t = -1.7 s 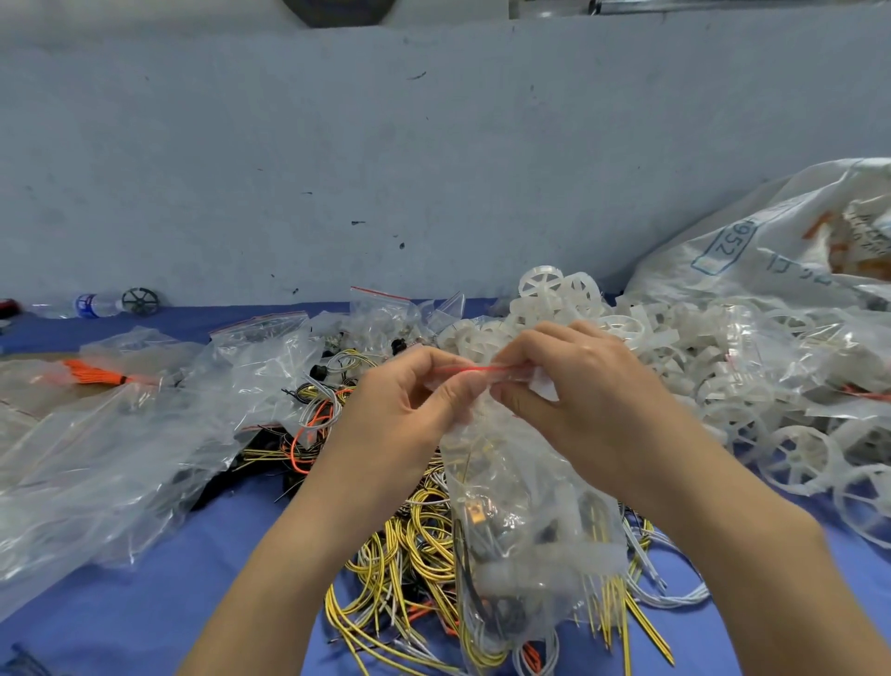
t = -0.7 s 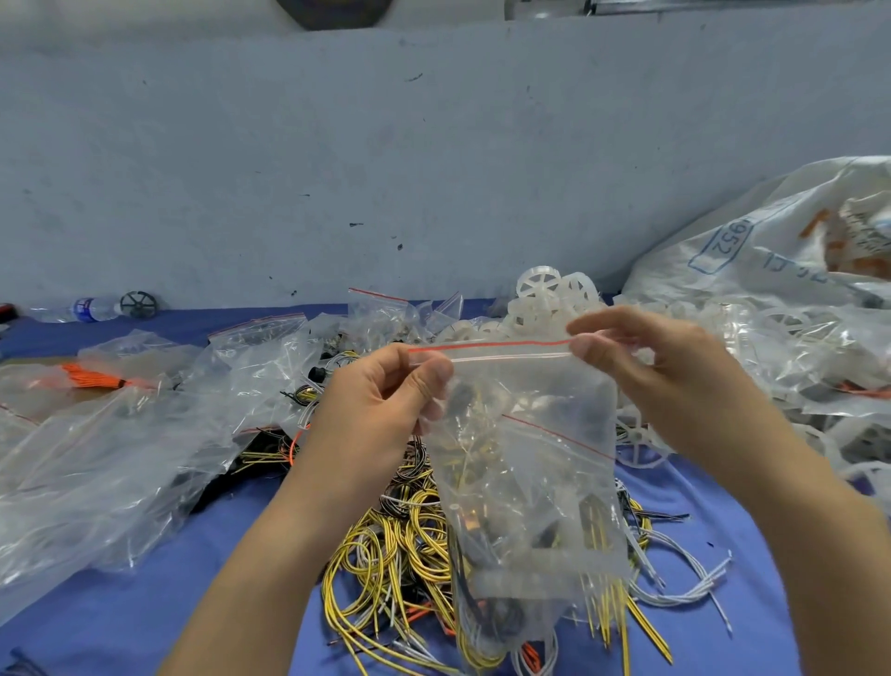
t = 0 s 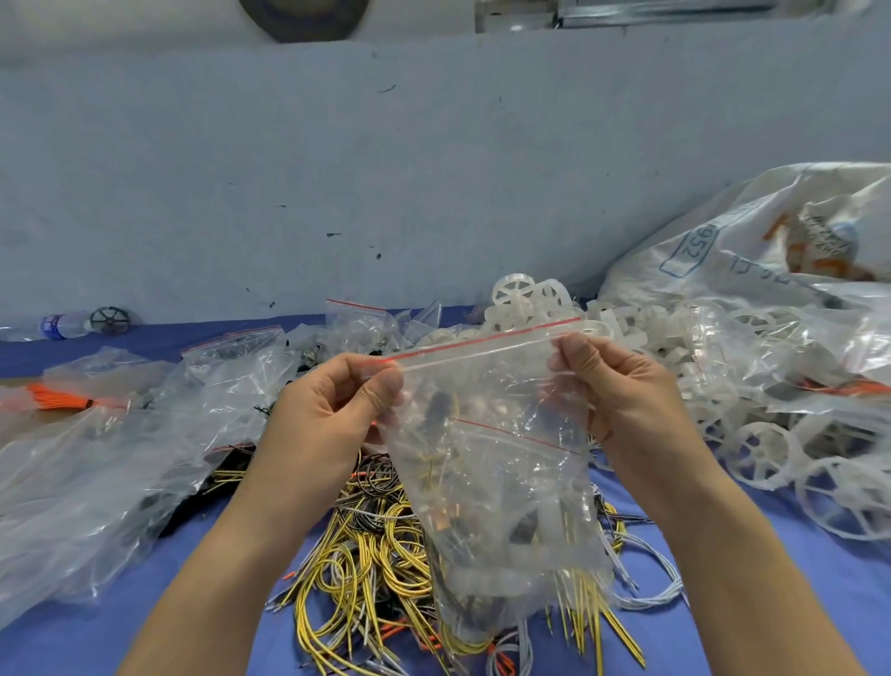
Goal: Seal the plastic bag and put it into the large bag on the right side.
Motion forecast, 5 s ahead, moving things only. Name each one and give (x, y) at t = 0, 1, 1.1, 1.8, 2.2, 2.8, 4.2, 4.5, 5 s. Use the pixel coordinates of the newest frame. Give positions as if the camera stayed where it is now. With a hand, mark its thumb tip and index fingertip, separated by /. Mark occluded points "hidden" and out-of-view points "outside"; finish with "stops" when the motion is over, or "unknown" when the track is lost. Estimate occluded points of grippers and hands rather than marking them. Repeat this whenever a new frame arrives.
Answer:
clear zip bag filled with parts: (498, 477) (531, 477) (533, 479) (565, 466) (563, 464) (581, 482) (565, 458) (576, 451) (659, 410)
left hand: (395, 375)/(404, 380) (587, 322)/(556, 350) (591, 324)/(563, 350) (510, 369)/(488, 395) (483, 357)/(478, 372) (516, 351)/(524, 353) (588, 335)/(584, 365) (522, 357)/(510, 381) (562, 308)/(564, 330)
right hand: (569, 342)/(546, 348) (590, 326)/(559, 323) (588, 327)/(562, 326) (641, 325)/(618, 324) (647, 315)/(644, 298) (527, 330)/(514, 332) (625, 324)/(633, 322) (644, 319)/(651, 318) (764, 286)/(775, 283)

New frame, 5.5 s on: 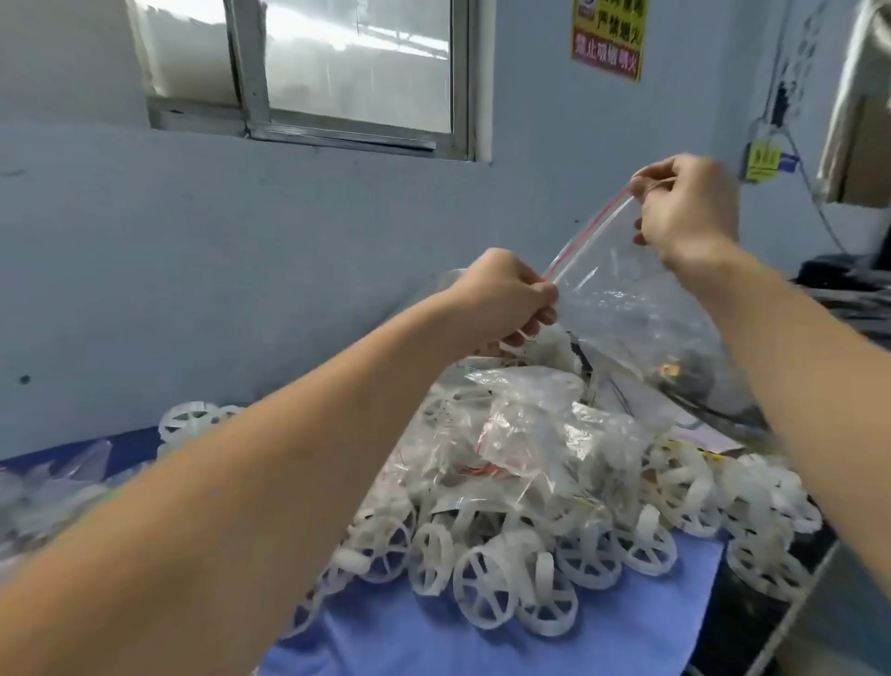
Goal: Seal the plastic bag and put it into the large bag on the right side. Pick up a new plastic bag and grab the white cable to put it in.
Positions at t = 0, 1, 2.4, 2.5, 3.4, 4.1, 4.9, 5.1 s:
left hand: (545, 291)/(544, 316) (238, 459)/(250, 466) outside outside outside outside outside outside
right hand: (635, 179)/(625, 181) (229, 407)/(226, 402) outside outside (247, 593)/(221, 611) outside outside outside

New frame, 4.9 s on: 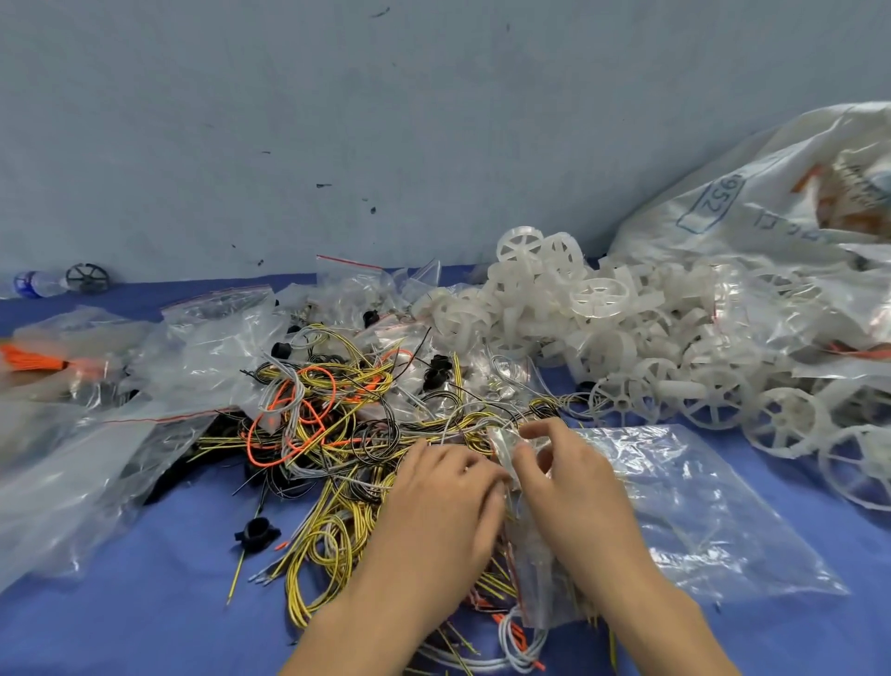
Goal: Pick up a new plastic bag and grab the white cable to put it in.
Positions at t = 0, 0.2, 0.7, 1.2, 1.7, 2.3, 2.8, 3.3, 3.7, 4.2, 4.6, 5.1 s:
clear zip bag with red seal: (661, 518) (662, 524) (663, 518) (663, 524) (643, 545) (643, 545) (643, 545) (643, 545) (643, 545) (656, 571) (641, 532) (601, 490)
coiled white cable: hidden hidden (493, 417) (497, 413) (476, 381) (503, 334) (458, 348) (453, 358) (469, 370) (445, 407) (492, 478) hidden
left hand: (505, 481)/(510, 472) (439, 436)/(453, 419) (484, 422)/(490, 404) (478, 413)/(476, 394) (452, 377)/(457, 368) (407, 354)/(426, 365) (426, 356)/(440, 373) (427, 367)/(458, 382) (458, 397)/(493, 420) (417, 431)/(440, 427) (453, 504)/(476, 519) (486, 503)/(510, 534)
right hand: (518, 440)/(516, 434) (526, 429)/(519, 423) (514, 445)/(507, 447) (536, 413)/(529, 422) (493, 398)/(484, 383) (536, 347)/(515, 345) (490, 356)/(472, 357) (462, 381)/(445, 383) (467, 402)/(454, 409) (483, 605)/(519, 530) (514, 479)/(523, 494) (472, 432)/(471, 436)

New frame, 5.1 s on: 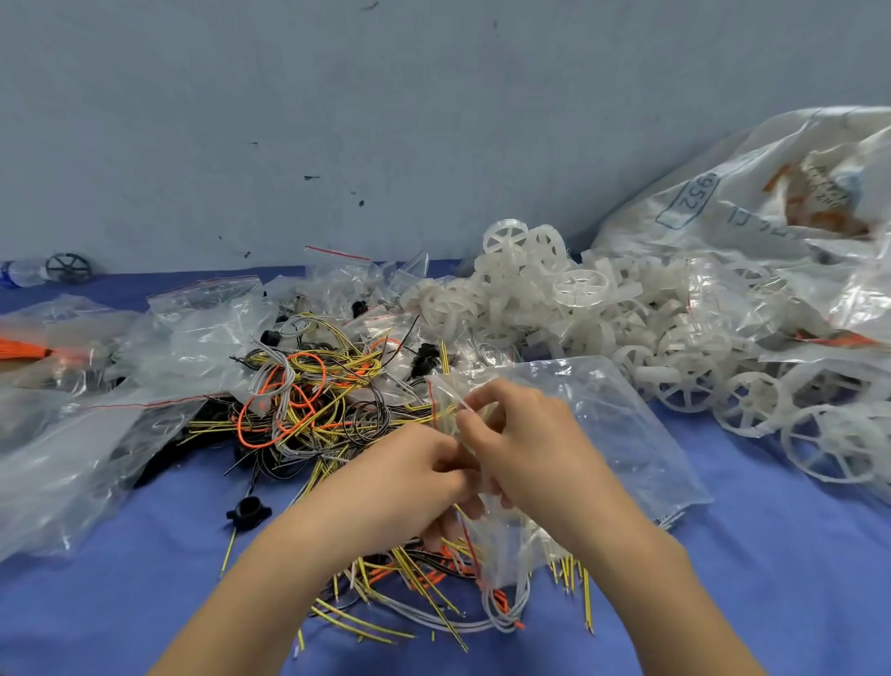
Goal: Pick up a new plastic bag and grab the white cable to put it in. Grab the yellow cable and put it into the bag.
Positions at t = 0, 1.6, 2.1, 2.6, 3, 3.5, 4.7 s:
clear zip bag with red seal: (578, 460) (589, 472) (563, 489) stops
coiled yellow cable: (467, 418) (467, 418) (467, 418) (375, 432) (343, 389) (368, 393) (409, 377)
left hand: (471, 476)/(493, 502) (502, 466)/(519, 492) (378, 445)/(336, 501) (350, 427)/(347, 439) (315, 361)/(335, 356) (332, 377)/(356, 392) (369, 378)/(386, 415)
right hand: (458, 409)/(457, 413) (484, 399)/(466, 405) (428, 422)/(426, 406) (417, 414)/(403, 401) (368, 407)/(364, 369) (402, 381)/(389, 390) (373, 418)/(351, 443)

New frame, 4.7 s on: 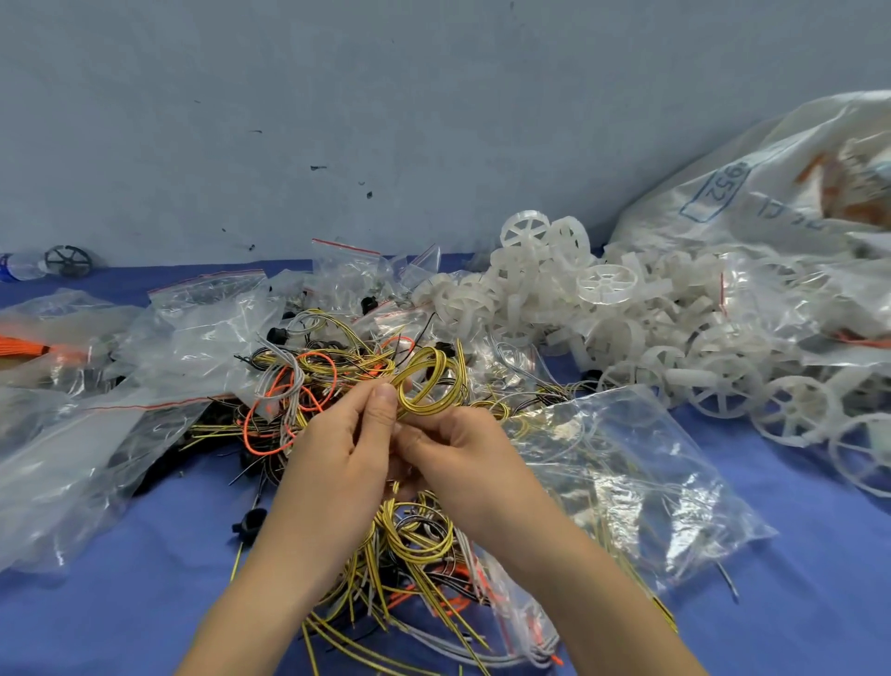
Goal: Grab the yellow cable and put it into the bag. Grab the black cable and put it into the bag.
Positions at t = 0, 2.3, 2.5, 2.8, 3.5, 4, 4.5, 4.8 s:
clear zip bag with red seal: (606, 502) (635, 488) (625, 479) (600, 497) (583, 497) stops
coiled yellow cable: (429, 381) hidden hidden (659, 487) stops
coiled black cable: (380, 423) (380, 423) (380, 423) (380, 423) (375, 411) (389, 390) (401, 388) (401, 387)
right hand: (392, 427)/(370, 455) (528, 426)/(529, 441) (521, 421)/(522, 434) (479, 417)/(482, 436) (432, 411)/(431, 425) (404, 394)/(395, 342) (418, 370)/(395, 353) (412, 375)/(388, 360)

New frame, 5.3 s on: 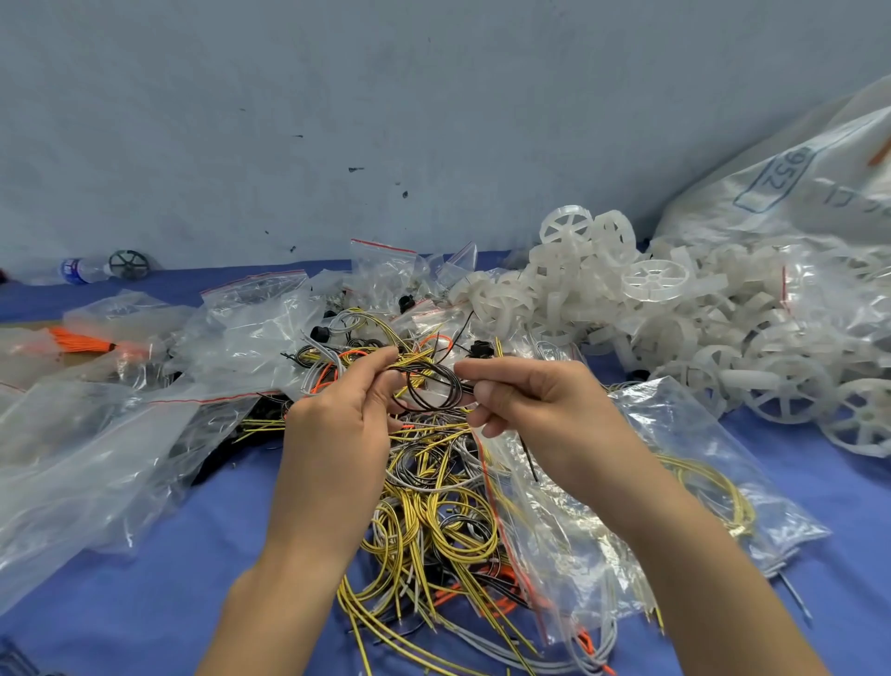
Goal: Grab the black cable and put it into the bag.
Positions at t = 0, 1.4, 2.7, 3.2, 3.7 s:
clear zip bag with red seal: (647, 502) (647, 510) (711, 491) (712, 488) (674, 486)
coiled black cable: (433, 386) (444, 419) hidden hidden hidden
left hand: (389, 374)/(404, 348) (425, 402)/(430, 443) (601, 479)/(629, 465) unknown
right hand: (484, 391)/(457, 368) (487, 423)/(519, 417) (550, 418)/(557, 446) (546, 426)/(553, 457) (536, 408)/(542, 427)

